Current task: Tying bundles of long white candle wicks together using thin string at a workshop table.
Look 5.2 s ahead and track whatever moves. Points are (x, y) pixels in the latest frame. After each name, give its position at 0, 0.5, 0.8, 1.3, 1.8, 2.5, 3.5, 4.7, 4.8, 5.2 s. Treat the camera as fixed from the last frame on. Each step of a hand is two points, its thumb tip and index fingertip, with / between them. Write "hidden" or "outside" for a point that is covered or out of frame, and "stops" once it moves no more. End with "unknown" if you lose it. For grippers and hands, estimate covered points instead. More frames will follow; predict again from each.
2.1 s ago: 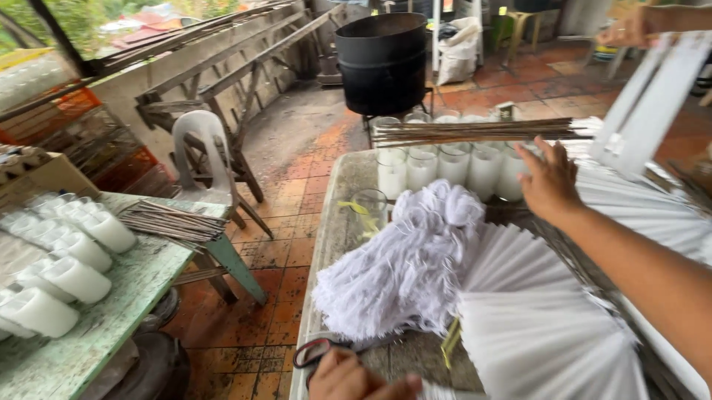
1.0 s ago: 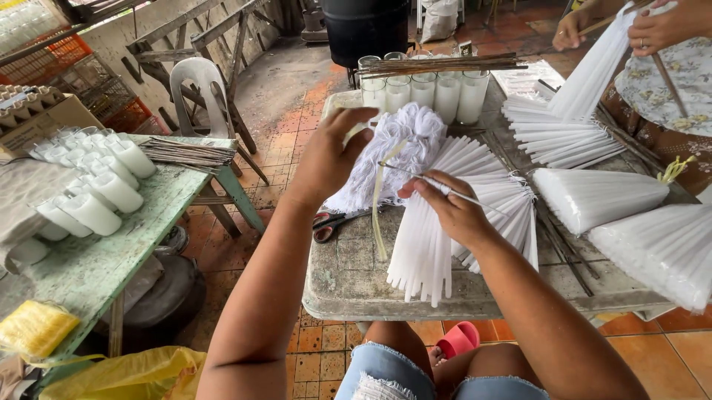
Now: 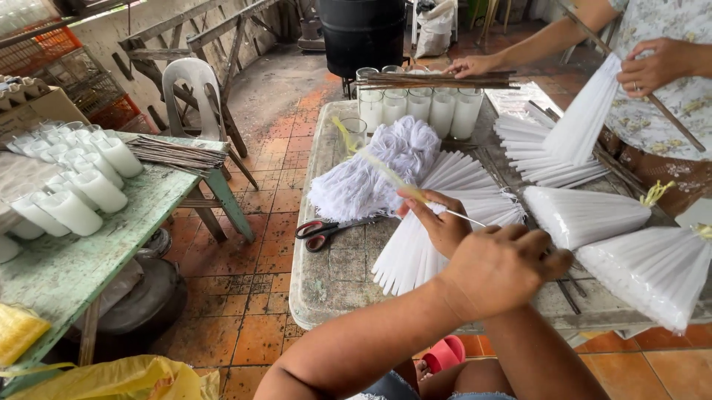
long metal needle: (472, 220) (394, 229) (357, 234) (357, 273) (357, 273) (357, 273) (357, 273) hidden hidden hidden
yellow plastic string: (389, 176) (497, 239) (504, 237) (489, 240) (465, 184) (434, 185) (433, 194) (458, 162) (461, 166) (474, 182)
left hand: (556, 257)/(556, 259) (566, 398)/(618, 390) (352, 257)/(362, 252) (382, 221)/(379, 201) (418, 159)/(423, 153) (450, 164)/(450, 151) (454, 166)/(452, 154) (453, 165)/(458, 164) (452, 165)/(456, 162) (469, 185)/(473, 174)
right hand: (407, 197)/(399, 194) (411, 195)/(401, 184) (414, 191)/(405, 178) (418, 195)/(424, 162) (490, 163)/(459, 144) (440, 174)/(435, 173) (434, 173)/(431, 160) (465, 143)/(463, 150) (466, 127)/(464, 153) (466, 178)/(455, 180)

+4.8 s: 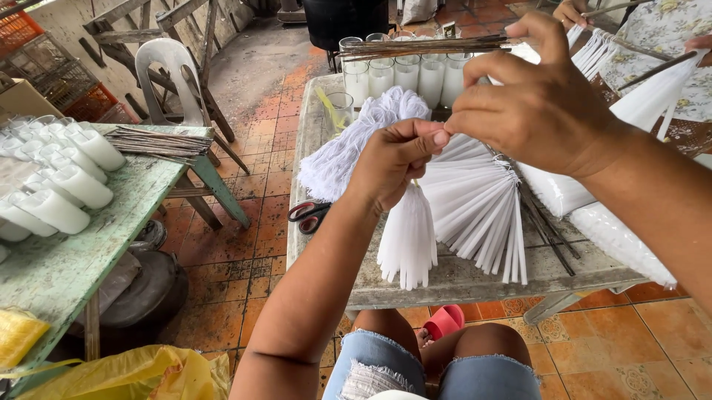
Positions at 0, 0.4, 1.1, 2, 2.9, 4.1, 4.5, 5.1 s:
yellow plastic string: (452, 138) (466, 154) (429, 158) (420, 163) (425, 162) (403, 147) (407, 150) (419, 174)
left hand: (442, 137)/(446, 133) (460, 158)/(464, 146) (425, 159)/(417, 156) (417, 166)/(420, 165) (422, 166)/(419, 166) (404, 137)/(403, 142) (415, 180)/(407, 176) (419, 173)/(416, 173)
right hand: (454, 94)/(454, 123) (458, 150)/(446, 153) (435, 165)/(438, 159) (424, 163)/(433, 153) (433, 158)/(434, 163) (402, 177)/(404, 175) (412, 165)/(416, 161) (428, 170)/(429, 171)

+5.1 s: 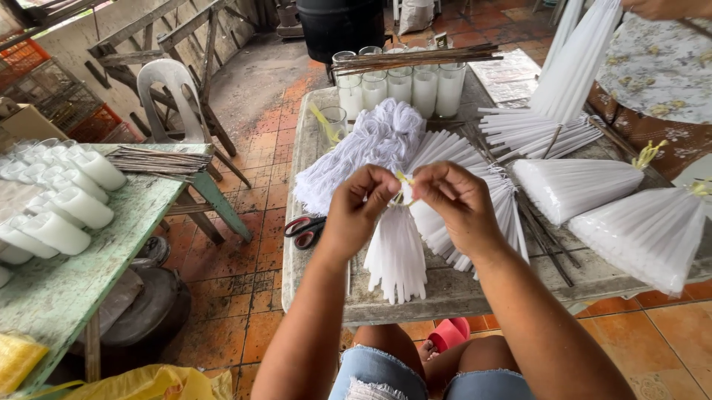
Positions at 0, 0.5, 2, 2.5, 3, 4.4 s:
bundle of thin white candles: (396, 253) (380, 258) (443, 140) stops
long metal needle: (348, 272) (348, 272) (348, 272) (348, 272) (362, 235) (346, 230)
yellow plastic string: (403, 189) (385, 176) (408, 192) stops
left hand: (405, 187)/(402, 187) (396, 162)/(388, 177) (376, 193)/(369, 187) (295, 202)/(295, 204) (364, 267)/(364, 253) (324, 99)/(323, 104)
right hand: (414, 184)/(416, 185) (661, 67)/(651, 42) (559, 373)/(535, 350) (426, 299)/(423, 291) (427, 286)/(426, 283) (437, 276)/(432, 273)

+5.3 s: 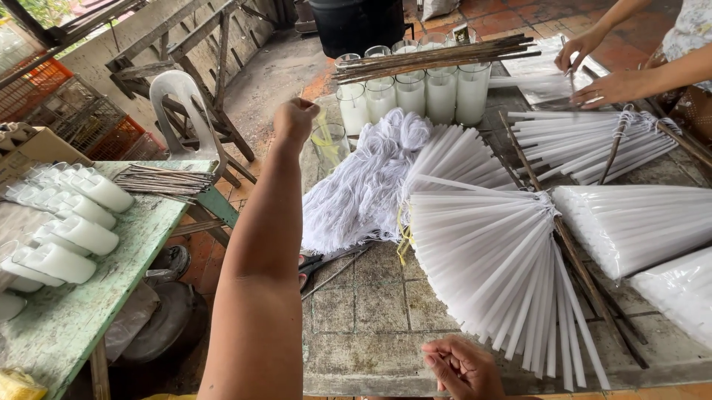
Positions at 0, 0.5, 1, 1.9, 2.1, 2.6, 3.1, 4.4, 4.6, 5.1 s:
yellow plastic string: (324, 133) (319, 136) (322, 123) (327, 144) (317, 127) (296, 283) (308, 220) (368, 340) (365, 330) (370, 346)
left hand: (315, 106)/(314, 111) (316, 133)/(310, 122) (303, 92)/(299, 97) (335, 133)/(331, 138) (329, 124)/(327, 119) (324, 248)/(337, 204) (317, 223)/(316, 212) (362, 348)/(369, 330) (355, 331)/(359, 321) (367, 346)/(364, 335)
right hand: (429, 359)/(424, 352) (427, 357)/(422, 352) (427, 361)/(422, 354) (425, 360)/(422, 351) (427, 364)/(422, 362) (422, 370)/(417, 341) (383, 373)/(379, 353) (390, 343)/(394, 354) (388, 336)/(396, 340) (376, 365)/(393, 373)

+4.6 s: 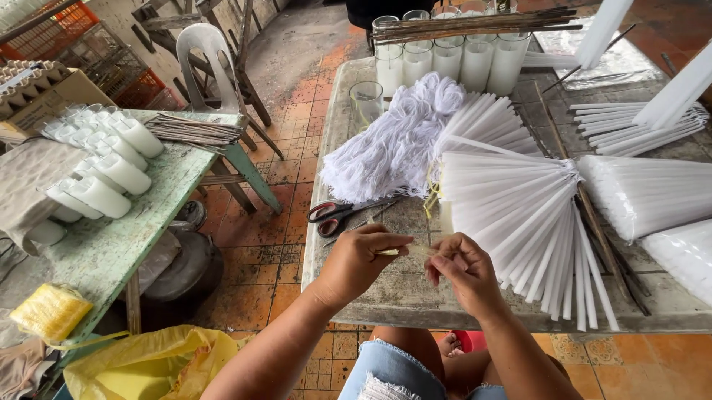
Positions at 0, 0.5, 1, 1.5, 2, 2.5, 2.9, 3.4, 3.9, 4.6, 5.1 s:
yellow plastic string: (416, 249) (420, 263) (409, 240) (365, 79) (372, 97) (372, 109) (369, 103) (332, 248) (438, 288) (337, 315) (405, 336)
left hand: (405, 252)/(410, 242) (415, 265)/(412, 256) (404, 239)/(405, 229) (350, 66)/(349, 76) (383, 61)/(366, 72) (382, 81)/(376, 96) (379, 61)/(377, 66) (424, 247)/(438, 191) (425, 306)/(425, 284) (400, 365)/(397, 299) (401, 338)/(400, 328)
right hand: (434, 259)/(440, 264) (423, 280)/(437, 289) (435, 252)/(433, 243) (429, 261)/(423, 249) (420, 262)/(416, 251) (420, 262)/(415, 252) (419, 263)/(414, 253) (431, 269)/(437, 238) (463, 296)/(458, 293) (398, 344)/(403, 338) (415, 335)/(415, 327)

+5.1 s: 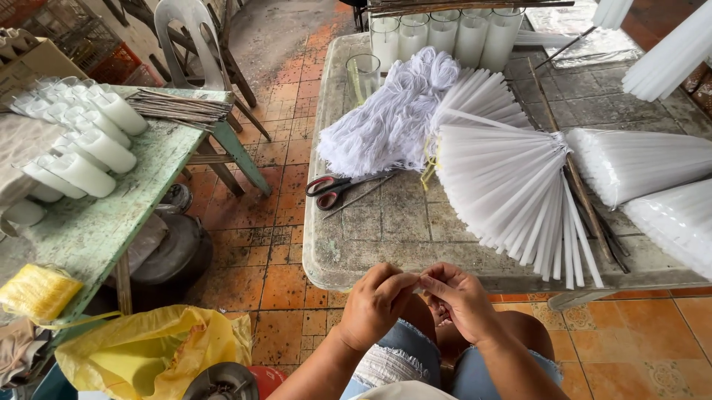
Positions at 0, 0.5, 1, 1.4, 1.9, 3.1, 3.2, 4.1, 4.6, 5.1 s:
long metal needle: (358, 198) (358, 198) (344, 207) (371, 212) (453, 252) (435, 250) (436, 250) (374, 228) (359, 203) (359, 203)
yellow plastic string: (416, 282) (407, 284) (334, 253) (322, 290) (395, 281) (422, 281) (420, 282) (364, 195) (338, 197) (338, 197)
left hand: (414, 283)/(413, 274) (404, 287)/(407, 285) (340, 254)/(339, 254) (325, 247)/(325, 244) (418, 234)/(417, 233) (427, 228)/(427, 230) (427, 230)/(428, 230) (341, 209)/(343, 195) (359, 239)/(362, 230) (358, 240)/(358, 233)
right hand: (425, 282)/(423, 276) (416, 286)/(417, 282) (365, 199)/(352, 193) (385, 202)/(395, 207) (451, 257)/(453, 239) (445, 271)/(442, 252) (445, 272)/(442, 253) (372, 233)/(370, 214) (412, 237)/(406, 218) (572, 197)/(580, 188)

